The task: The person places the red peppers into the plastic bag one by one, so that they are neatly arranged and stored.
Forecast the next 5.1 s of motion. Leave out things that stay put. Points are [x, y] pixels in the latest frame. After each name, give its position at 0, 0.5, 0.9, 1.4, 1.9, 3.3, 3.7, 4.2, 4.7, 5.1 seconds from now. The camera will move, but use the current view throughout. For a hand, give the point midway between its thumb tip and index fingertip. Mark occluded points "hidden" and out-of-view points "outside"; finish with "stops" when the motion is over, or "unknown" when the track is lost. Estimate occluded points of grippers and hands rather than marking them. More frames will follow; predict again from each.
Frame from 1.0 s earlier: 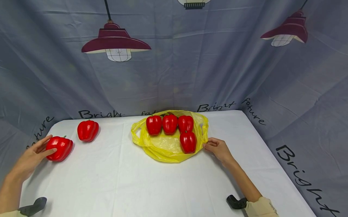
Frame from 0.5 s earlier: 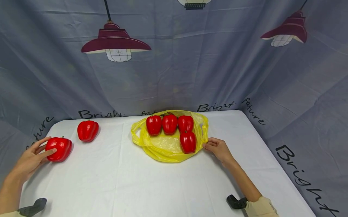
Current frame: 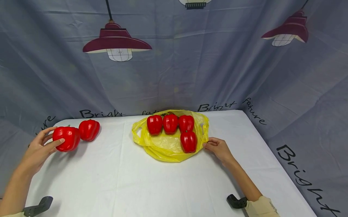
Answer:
red bell pepper: [66, 139] [101, 133] [132, 134] [159, 135] [170, 142] stops
left hand: [66, 132] [101, 127] [132, 128] [160, 131] [172, 137] [169, 134] [153, 128] [121, 119] [95, 117] [87, 119]

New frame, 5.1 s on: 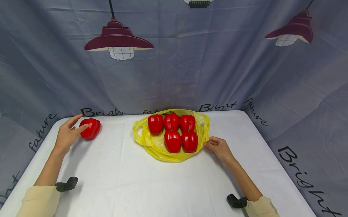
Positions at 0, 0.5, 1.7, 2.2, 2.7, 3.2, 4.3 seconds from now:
red bell pepper: [90, 129] [90, 129] [98, 129] [121, 129] [143, 132] [155, 136] [155, 140]
left hand: [88, 118] [86, 123] [98, 123] [121, 124] [145, 127] [156, 132] [159, 135]

